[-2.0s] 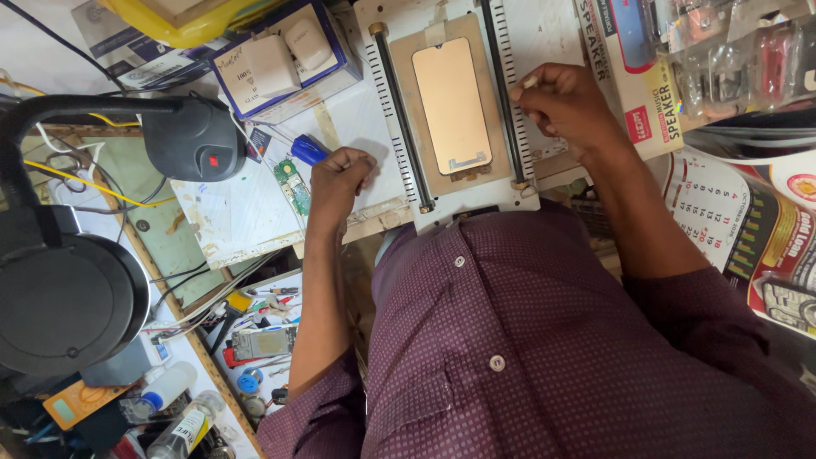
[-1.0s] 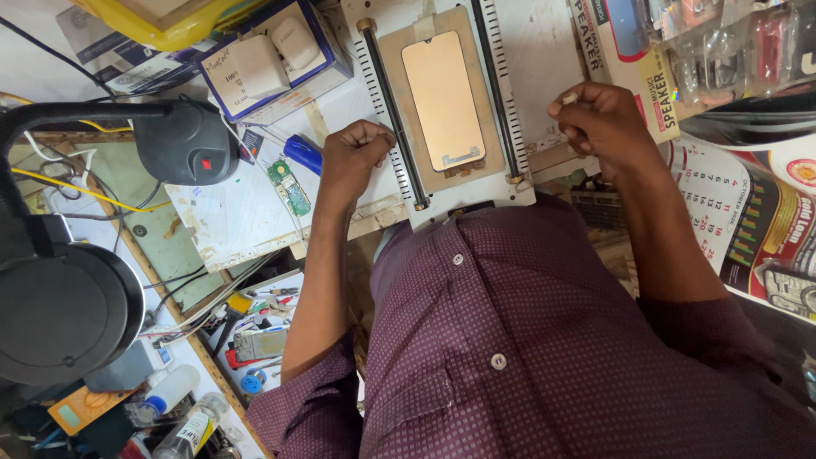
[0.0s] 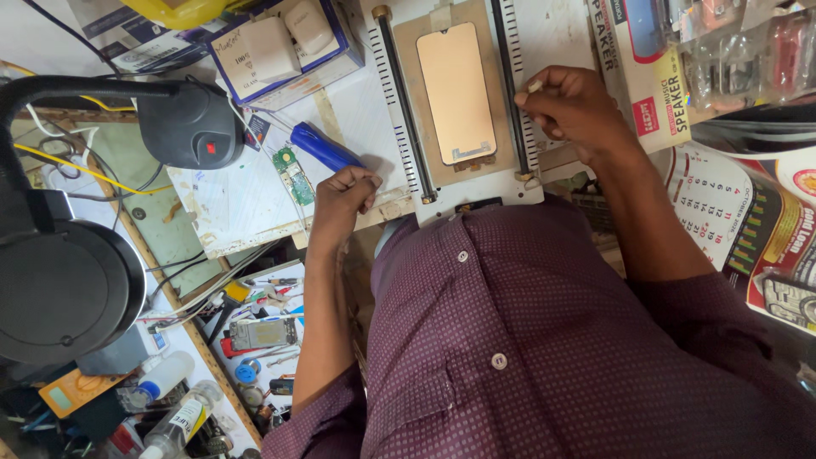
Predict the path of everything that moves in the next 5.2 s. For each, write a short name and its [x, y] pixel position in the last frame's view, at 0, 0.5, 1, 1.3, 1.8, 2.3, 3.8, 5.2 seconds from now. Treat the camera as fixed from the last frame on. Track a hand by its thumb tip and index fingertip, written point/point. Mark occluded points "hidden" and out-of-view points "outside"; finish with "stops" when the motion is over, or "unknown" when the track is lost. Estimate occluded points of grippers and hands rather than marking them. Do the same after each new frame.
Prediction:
small white handle with thin cutting wire: [534, 85] [557, 99] [583, 109] [572, 102] [542, 103] [547, 109] [542, 116] [571, 148]
left hand: [373, 181]/[377, 182] [379, 163]/[385, 165] [398, 149]/[403, 150] [393, 160]/[398, 163] [374, 187]/[381, 188] [376, 181]/[381, 184] [377, 199]/[384, 200] [392, 165]/[393, 168]
right hand: [521, 99]/[526, 100] [543, 111]/[545, 113] [569, 122]/[570, 119] [559, 115]/[559, 114] [529, 117]/[532, 118] [534, 122]/[535, 122] [530, 129]/[535, 129] [558, 159]/[559, 152]

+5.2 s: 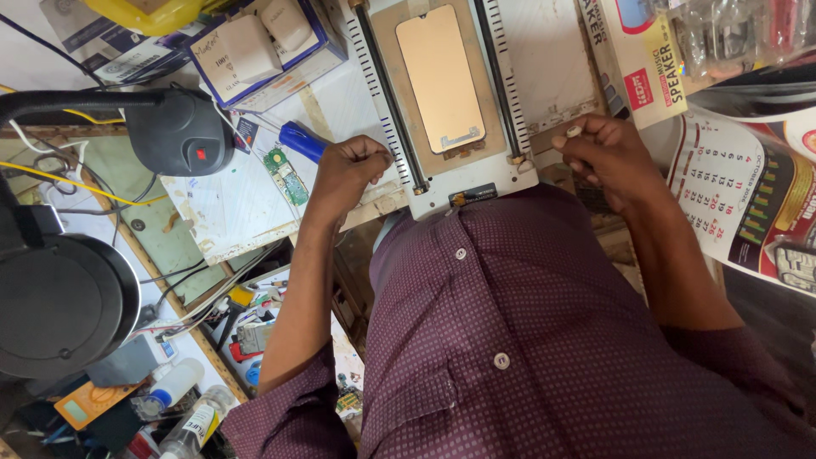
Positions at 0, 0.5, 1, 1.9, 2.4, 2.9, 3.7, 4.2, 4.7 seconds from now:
small white handle with thin cutting wire: [573, 131] [580, 133] [582, 131] [572, 111] [564, 105] [556, 99] [540, 94] [534, 95] [529, 96]
left hand: [388, 159]/[389, 162] [393, 158]/[394, 161] [397, 161]/[396, 166] [399, 185]/[401, 187] [397, 197]/[402, 197] [408, 211]/[411, 210] [410, 227]/[415, 224] [407, 231]/[414, 228] [401, 232]/[410, 227]
right hand: [559, 144]/[560, 137] [564, 144]/[567, 141] [567, 143]/[570, 137] [558, 123]/[558, 120] [551, 117]/[550, 115] [542, 113]/[542, 113] [527, 109]/[528, 110] [521, 109]/[524, 109] [516, 111]/[519, 109]

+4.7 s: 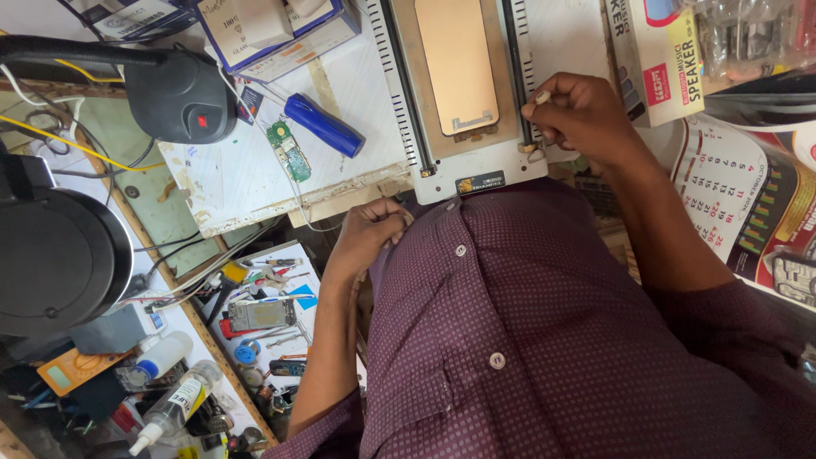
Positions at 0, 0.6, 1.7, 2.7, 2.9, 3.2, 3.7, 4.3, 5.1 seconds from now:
small white handle with thin cutting wire: [542, 97] [547, 109] [553, 112] [567, 129] [569, 135] [573, 141] [576, 142] [583, 146] [588, 147]
left hand: [401, 223]/[410, 220] [385, 202]/[390, 203] [381, 200]/[385, 199] [383, 175]/[385, 179] [385, 174]/[385, 179] [387, 173]/[388, 176] [388, 168]/[389, 173] [398, 170]/[398, 173] [406, 175]/[408, 179]
right hand: [527, 111]/[530, 110] [533, 122]/[535, 121] [539, 124]/[541, 121] [548, 139]/[552, 137] [550, 145]/[556, 143] [554, 150]/[564, 149] [557, 151]/[565, 152] [565, 157]/[569, 156] [569, 156]/[578, 159]

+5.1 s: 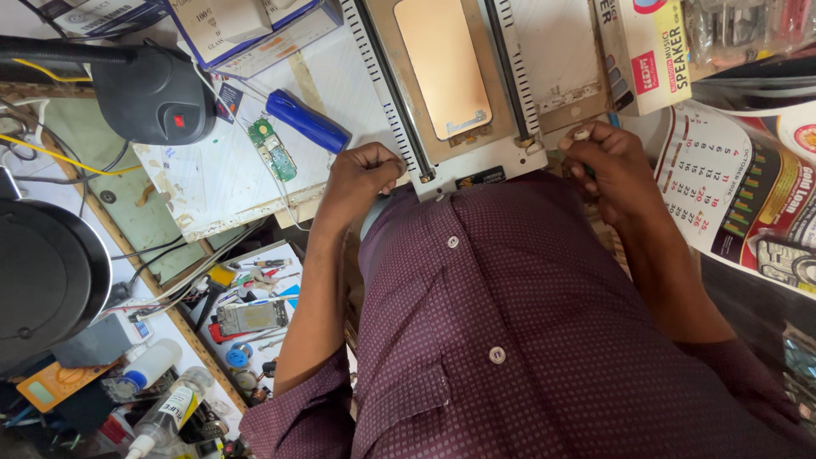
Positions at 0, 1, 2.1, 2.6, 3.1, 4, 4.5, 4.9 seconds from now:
small white handle with thin cutting wire: [581, 135] [581, 118] [563, 103] [555, 97] [544, 108] [548, 115] [552, 119] [557, 118]
left hand: [399, 167]/[400, 172] [411, 183]/[410, 187] [403, 198]/[408, 198] [400, 200]/[407, 202] [389, 204]/[395, 205] [382, 201]/[387, 201] [383, 191]/[384, 193] [386, 188]/[387, 190]
right hand: [563, 144]/[572, 147] [564, 131]/[574, 130] [548, 114]/[551, 113] [539, 108]/[541, 109] [530, 121]/[532, 116] [532, 129]/[536, 125] [537, 132]/[538, 130] [540, 130]/[544, 128]

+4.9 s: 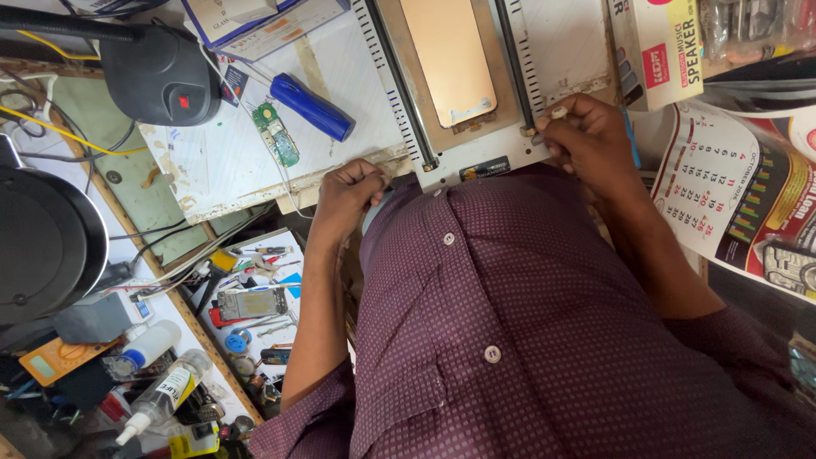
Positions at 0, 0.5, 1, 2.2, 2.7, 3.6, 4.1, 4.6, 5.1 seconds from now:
small white handle with thin cutting wire: [558, 112] [569, 113] [586, 106] [595, 106] [603, 106] [617, 97] [607, 91] [576, 91] [575, 88]
left hand: [383, 181]/[384, 184] [390, 175]/[392, 178] [398, 160]/[399, 165] [407, 151]/[408, 156] [409, 148]/[411, 155] [416, 141]/[415, 148] [408, 146]/[407, 156] [388, 156]/[389, 164] [385, 152]/[384, 162]
right hand: [541, 125]/[545, 122] [550, 126]/[553, 122] [566, 117]/[574, 114] [575, 117]/[579, 113] [583, 116]/[588, 114] [596, 108]/[603, 104] [586, 101]/[592, 98] [556, 100]/[562, 101] [555, 99]/[559, 97]

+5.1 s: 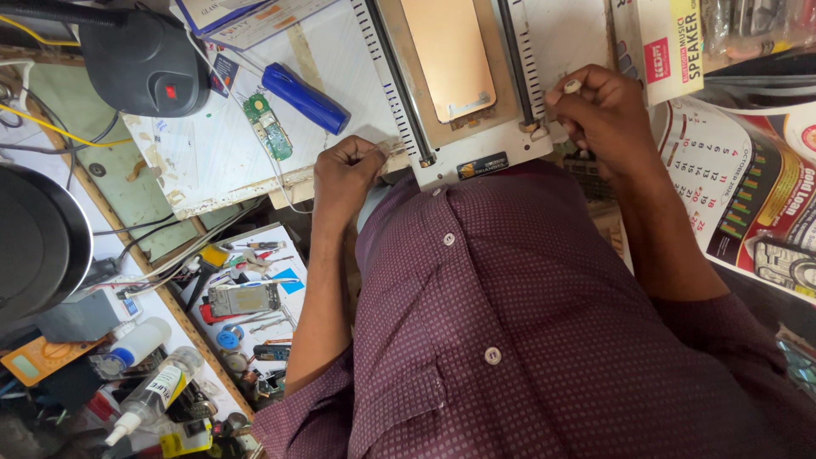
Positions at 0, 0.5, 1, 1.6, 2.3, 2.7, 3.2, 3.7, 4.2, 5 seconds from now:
small white handle with thin cutting wire: [571, 87] [576, 81] [597, 73] [599, 56] [563, 53] [554, 51] [575, 47] [591, 39] [560, 34] outside
left hand: [382, 151]/[382, 162] [384, 145]/[381, 154] [395, 131]/[392, 138] [401, 128]/[396, 137] [379, 134]/[375, 140] [372, 129]/[368, 138] [381, 116]/[375, 126] [394, 109]/[389, 117] [369, 110]/[363, 118] [356, 57]/[349, 69]
right hand: [551, 98]/[555, 95] [557, 93]/[562, 91] [577, 85]/[581, 79] [579, 68]/[584, 63] [544, 64]/[550, 65] [534, 61]/[539, 60] [557, 57]/[563, 57] [569, 48]/[576, 51] [539, 45]/[545, 46] outside

